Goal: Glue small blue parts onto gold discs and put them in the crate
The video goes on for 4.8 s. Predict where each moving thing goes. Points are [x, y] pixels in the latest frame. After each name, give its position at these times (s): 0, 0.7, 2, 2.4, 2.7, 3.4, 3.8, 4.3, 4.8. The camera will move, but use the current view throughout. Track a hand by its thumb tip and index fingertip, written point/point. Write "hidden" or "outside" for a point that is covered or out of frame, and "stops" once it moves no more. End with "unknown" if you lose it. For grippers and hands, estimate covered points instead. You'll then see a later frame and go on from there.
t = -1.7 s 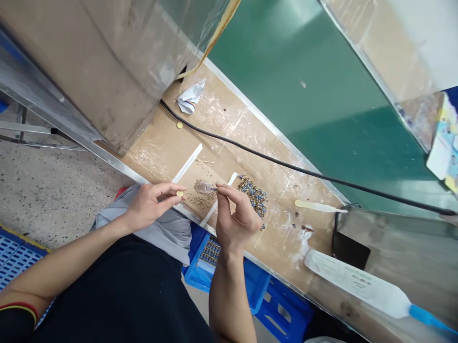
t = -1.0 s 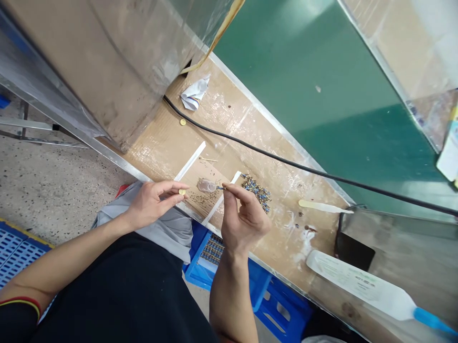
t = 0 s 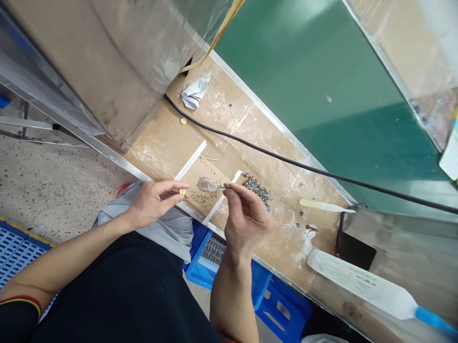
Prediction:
small blue and metal part: [223, 188] [216, 186] [217, 189] [216, 187] [220, 187] [221, 188] [223, 185] [222, 181] [211, 200]
left hand: [184, 196]/[189, 188] [185, 196]/[189, 187] [184, 196]/[190, 188] [184, 196]/[190, 188] [185, 196]/[190, 188] [185, 196]/[190, 188] [185, 196]/[190, 188] [185, 196]/[190, 188] [191, 202]/[197, 192]
right hand: [228, 190]/[229, 185] [222, 188]/[220, 185] [224, 190]/[221, 187] [222, 188]/[218, 186] [226, 189]/[223, 186] [227, 191]/[225, 188] [229, 188]/[227, 185] [229, 183]/[224, 180] [218, 203]/[219, 198]

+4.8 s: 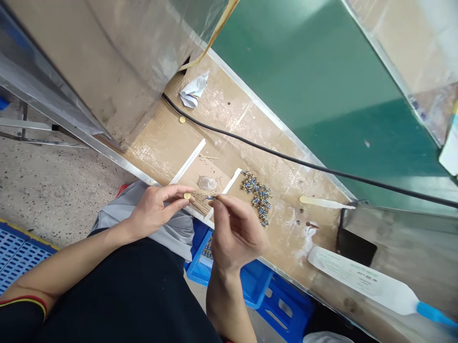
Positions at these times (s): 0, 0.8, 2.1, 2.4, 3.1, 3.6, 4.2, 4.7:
small gold disc: [188, 196] [191, 202] [193, 205] [196, 202] [199, 210] [202, 217] [201, 213] hidden
small blue and metal part: [211, 198] [198, 202] [198, 209] [200, 209] [196, 213] [202, 223] [202, 217] hidden
left hand: [192, 200]/[198, 190] [193, 205]/[204, 197] [191, 208]/[203, 195] [193, 207]/[203, 198] [190, 206]/[203, 206] [197, 212]/[222, 194] [204, 215]/[212, 192] [211, 236]/[218, 211]
right hand: [218, 201]/[219, 196] [203, 206]/[203, 201] [201, 210]/[203, 208] [199, 215]/[206, 214] [193, 221]/[202, 222] [206, 215]/[208, 210] [205, 219]/[214, 211] [243, 250]/[245, 246]

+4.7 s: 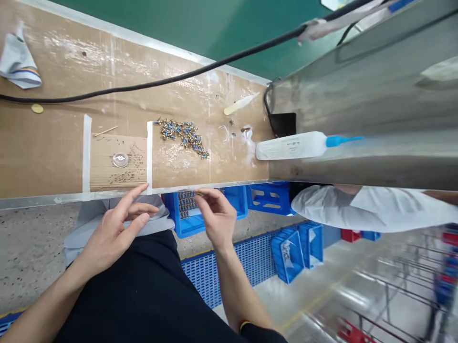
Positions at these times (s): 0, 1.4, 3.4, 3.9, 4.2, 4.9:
small blue and metal part: hidden hidden hidden [163, 152] [153, 155] [123, 165]
left hand: [148, 214]/[147, 185] [139, 211]/[139, 187] unknown
right hand: [196, 198]/[195, 193] [190, 213]/[194, 212] [167, 148]/[164, 144] [165, 151]/[166, 146] [160, 158]/[157, 156] [132, 166]/[121, 166]

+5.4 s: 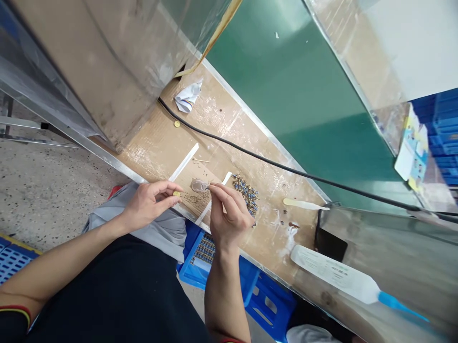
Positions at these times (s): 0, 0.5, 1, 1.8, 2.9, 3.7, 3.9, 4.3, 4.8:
small gold disc: [177, 193] [177, 193] [177, 193] [177, 193] [184, 205] [184, 210] [184, 211] stops
small blue and metal part: [208, 188] [208, 189] [209, 188] [212, 189] [206, 206] [195, 211] [193, 213] stops
left hand: [180, 198]/[183, 192] [181, 198]/[183, 192] [181, 199]/[183, 192] [181, 198]/[183, 192] [187, 210]/[193, 200] [188, 214]/[183, 209] stops
right hand: [214, 192]/[207, 188] [215, 193]/[208, 188] [215, 193]/[209, 188] [218, 192]/[215, 187] [211, 210]/[213, 206] [197, 218]/[200, 216] [196, 218]/[199, 215] [195, 218]/[196, 215] [195, 218]/[195, 216]

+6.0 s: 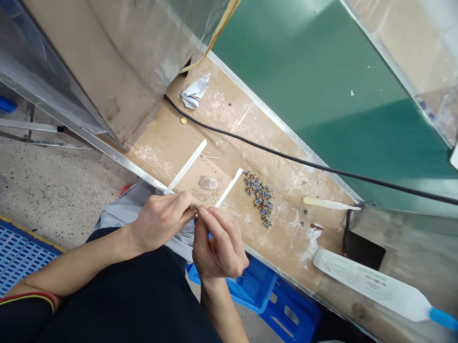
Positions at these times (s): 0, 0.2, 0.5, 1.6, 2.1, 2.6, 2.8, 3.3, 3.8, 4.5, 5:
small gold disc: [192, 207] [194, 205] [196, 205] hidden [204, 217] [208, 221] [209, 216] hidden hidden hidden hidden
small blue and metal part: [197, 210] [198, 207] [200, 208] [197, 214] [204, 223] [208, 226] [208, 221] hidden hidden hidden hidden
left hand: [198, 207]/[195, 207] [199, 206]/[202, 201] [196, 207]/[204, 201] [193, 213]/[202, 209] [198, 215]/[208, 212] [204, 216]/[213, 217] [207, 213]/[214, 213] [226, 234]/[229, 228] [219, 232]/[217, 223] [214, 230]/[213, 224] [211, 225]/[209, 219]
right hand: [199, 214]/[200, 211] [199, 213]/[201, 211] [201, 214]/[205, 212] [195, 223]/[197, 223] [208, 216]/[212, 214] [213, 218]/[217, 219] [214, 217]/[216, 215] [229, 243]/[239, 244] [214, 253]/[214, 255] [208, 254]/[211, 256] [255, 251]/[250, 253]

